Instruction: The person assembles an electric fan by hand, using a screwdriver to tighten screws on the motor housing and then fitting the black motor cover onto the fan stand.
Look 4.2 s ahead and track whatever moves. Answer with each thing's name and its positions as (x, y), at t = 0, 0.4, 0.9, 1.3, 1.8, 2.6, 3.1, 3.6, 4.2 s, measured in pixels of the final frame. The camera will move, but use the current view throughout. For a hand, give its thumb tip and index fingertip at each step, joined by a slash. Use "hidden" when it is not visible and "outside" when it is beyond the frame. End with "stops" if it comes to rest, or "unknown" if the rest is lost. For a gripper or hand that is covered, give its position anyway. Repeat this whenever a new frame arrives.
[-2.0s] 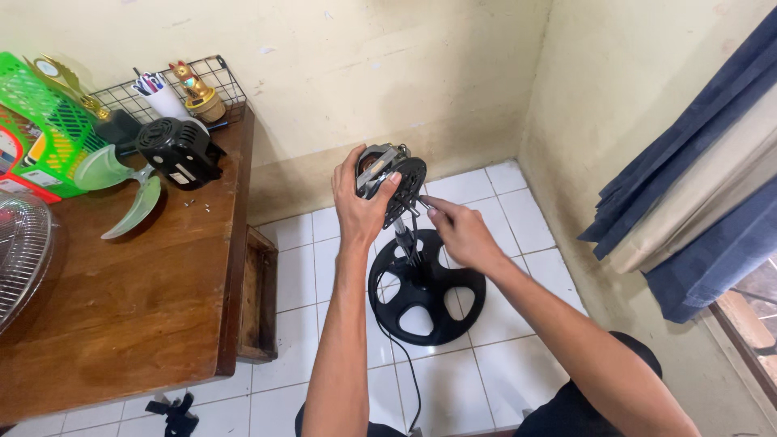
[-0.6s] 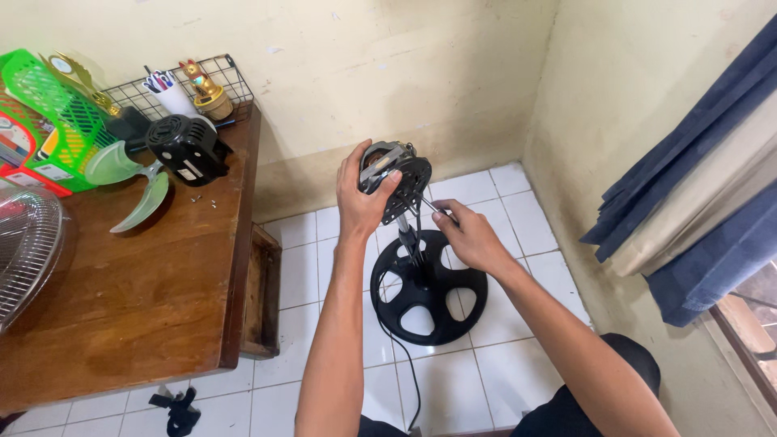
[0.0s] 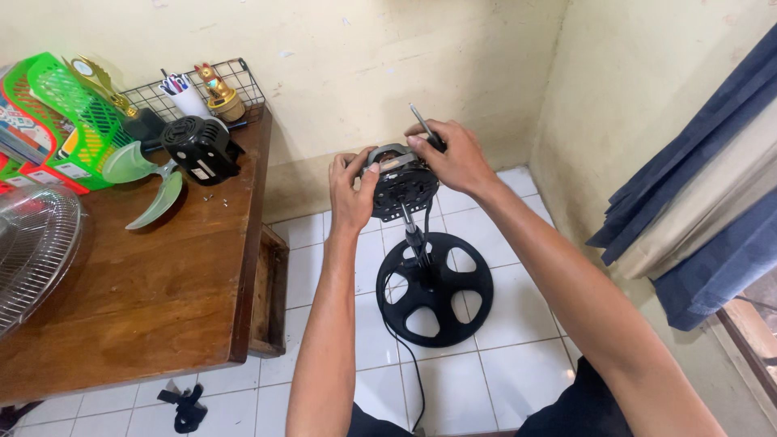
black-handled screwdriver: (429, 130) (412, 144) (414, 164) (420, 160) (397, 137) (401, 126) (408, 123) (407, 125) (411, 130)
standing fan with exposed motor head: (402, 182) (392, 184) (386, 167) (385, 159) (388, 166) (386, 163) (389, 167) stops
left hand: (376, 168)/(373, 150) (354, 156)/(371, 147) (389, 152)/(351, 145) (409, 161)/(354, 137) (393, 185)/(374, 133) (395, 178)/(356, 148) (425, 233)/(394, 225) (428, 199)/(412, 197) (426, 222)/(418, 211)
right hand: (413, 142)/(415, 135) (406, 159)/(404, 151) (408, 178)/(410, 178) (415, 178)/(403, 177) (386, 149)/(372, 127) (405, 144)/(395, 121) (407, 137)/(398, 122) (406, 138)/(397, 122) (410, 144)/(399, 126)

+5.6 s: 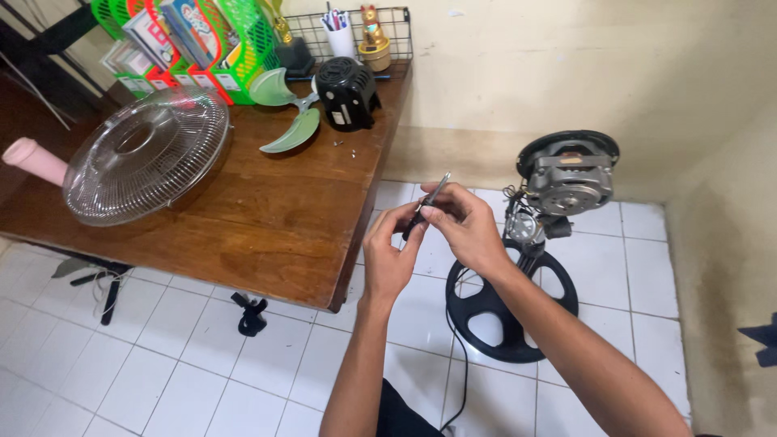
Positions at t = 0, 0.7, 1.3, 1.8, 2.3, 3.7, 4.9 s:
black-handled screwdriver: (424, 206) (330, 195) (336, 197) (341, 196) (340, 195) (466, 272) (561, 345)
small metal screw: hidden hidden hidden (353, 147) (353, 146) (566, 294) (604, 326)
left hand: (424, 224)/(418, 202) (329, 203)/(323, 198) (340, 202)/(319, 194) (343, 203)/(327, 199) (342, 201)/(330, 200) (463, 279)/(470, 252) (559, 354)/(563, 338)
right hand: (425, 209)/(422, 189) (386, 233)/(385, 223) (367, 176)/(365, 170) (355, 147)/(352, 142) (354, 145)/(356, 145) (575, 294)/(567, 290) (611, 326)/(599, 320)

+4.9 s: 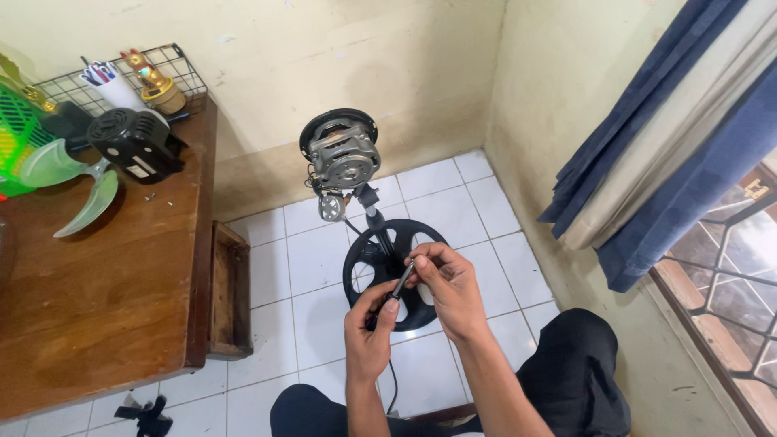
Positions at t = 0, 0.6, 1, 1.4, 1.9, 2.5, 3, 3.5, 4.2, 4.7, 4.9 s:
black-handled screwdriver: (396, 291) (394, 292) (393, 297) (385, 304) (386, 306) (386, 309) (387, 305) (383, 300) (394, 279) (386, 264) (384, 262)
small metal screw: (414, 261) (407, 264) (406, 270) (408, 266) (410, 267) (411, 267) (398, 273) (392, 264) (385, 253) (380, 237) (378, 237)
left hand: (394, 299)/(398, 285) (382, 303)/(400, 294) (379, 304)/(403, 299) (391, 305)/(394, 292) (397, 307)/(388, 289) (397, 309)/(388, 290) (397, 307)/(382, 272) (389, 295)/(386, 269) (383, 294)/(385, 253) (369, 279)/(376, 239) (375, 278)/(378, 241)
right hand: (417, 258)/(411, 258) (412, 262)/(403, 265) (409, 266)/(400, 270) (413, 264)/(403, 268) (416, 263)/(406, 268) (418, 264)/(411, 271) (400, 273)/(393, 276) (395, 274)/(394, 268) (398, 286)/(385, 253) (387, 270)/(385, 239) (384, 265)/(382, 239)

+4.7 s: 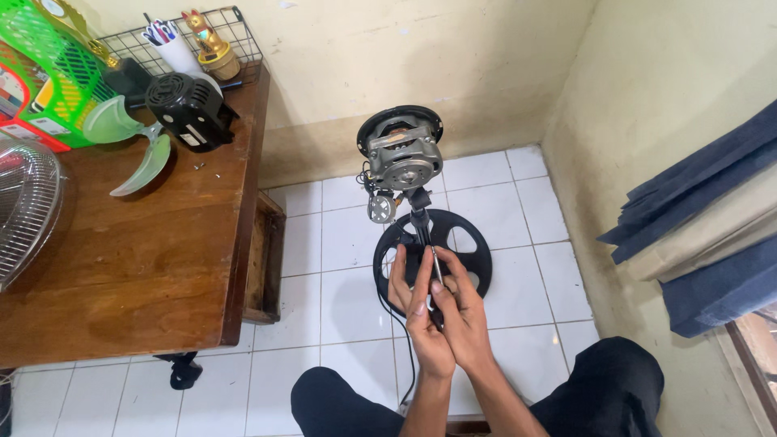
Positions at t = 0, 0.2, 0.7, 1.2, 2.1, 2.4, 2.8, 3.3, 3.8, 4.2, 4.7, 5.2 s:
black-handled screwdriver: (438, 282) (436, 280) (456, 270) (465, 276) (426, 208) (447, 202) (468, 204) (455, 221) (446, 223) (444, 223) (454, 219) (439, 200)
small metal screw: (433, 249) (432, 249) (451, 245) (461, 246) (431, 178) (447, 171) (460, 176) (457, 188) (449, 189) (449, 191) (457, 186) (458, 176)
left hand: (421, 301)/(432, 254) (427, 299)/(432, 255) (385, 241)/(362, 214) (382, 203)/(368, 188) (370, 206)/(366, 195) (360, 201)/(357, 193) (359, 197)/(359, 197) (392, 219)/(389, 219) (403, 207)/(404, 201) (394, 208)/(399, 198) stops
right hand: (437, 287)/(438, 251) (435, 281)/(436, 252) (456, 278)/(454, 247) (464, 275)/(460, 246) (386, 219)/(433, 174) (410, 219)/(451, 169) (440, 217)/(465, 176) (417, 233)/(460, 191) (412, 236)/(452, 193) (410, 234)/(451, 193) (416, 232)/(461, 191) (410, 217)/(444, 159)

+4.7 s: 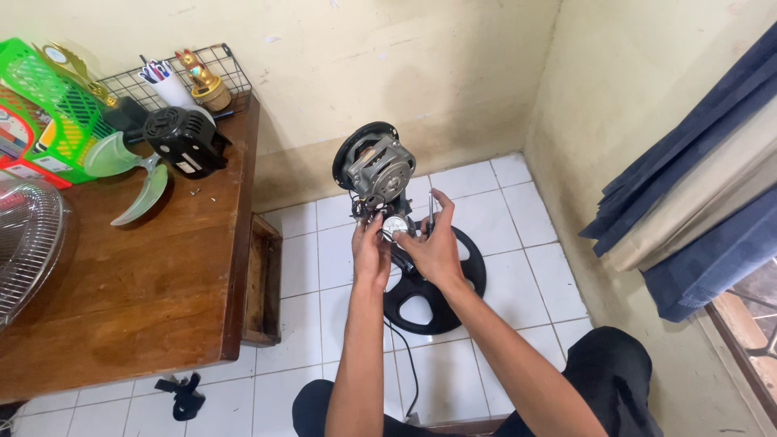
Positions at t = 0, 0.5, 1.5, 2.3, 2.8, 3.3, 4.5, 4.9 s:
black-handled screwdriver: (431, 221) (415, 204) (432, 193) (419, 220) (415, 223) (414, 228) (408, 206) (409, 205)
small metal screw: (431, 191) (430, 180) (428, 156) hidden hidden hidden hidden hidden
left hand: (378, 217)/(380, 206) (377, 215)/(379, 206) (402, 231)/(396, 206) (379, 174)/(378, 167) (388, 191)/(385, 180) (388, 219)/(387, 208) (378, 174)/(382, 162) (391, 181)/(383, 164)
right hand: (396, 236)/(436, 195) (389, 222)/(416, 166) (402, 217)/(431, 158) (413, 214)/(404, 186) (408, 215)/(402, 192) (408, 237)/(406, 195) (404, 213)/(395, 180) (399, 212)/(393, 183)

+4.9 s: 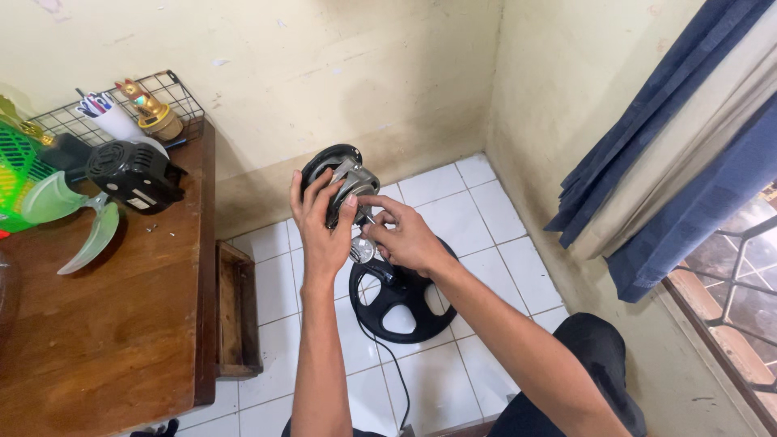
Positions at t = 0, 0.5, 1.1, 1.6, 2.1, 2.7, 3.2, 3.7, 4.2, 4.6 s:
left hand: (352, 200)/(344, 184) (352, 201)/(342, 185) (352, 199)/(343, 184) (350, 200)/(341, 183) (367, 213)/(342, 179) (347, 218)/(340, 184) (352, 214)/(339, 185) (347, 178)/(325, 183) (347, 180)/(339, 157) (347, 180)/(337, 157)
right hand: (365, 230)/(356, 202) (374, 235)/(369, 207) (377, 223)/(377, 198) (379, 233)/(379, 213) (383, 219)/(389, 217) (377, 236)/(380, 216) (379, 235)/(381, 211) (375, 231)/(374, 206) (370, 224)/(374, 209) (365, 215)/(382, 217)

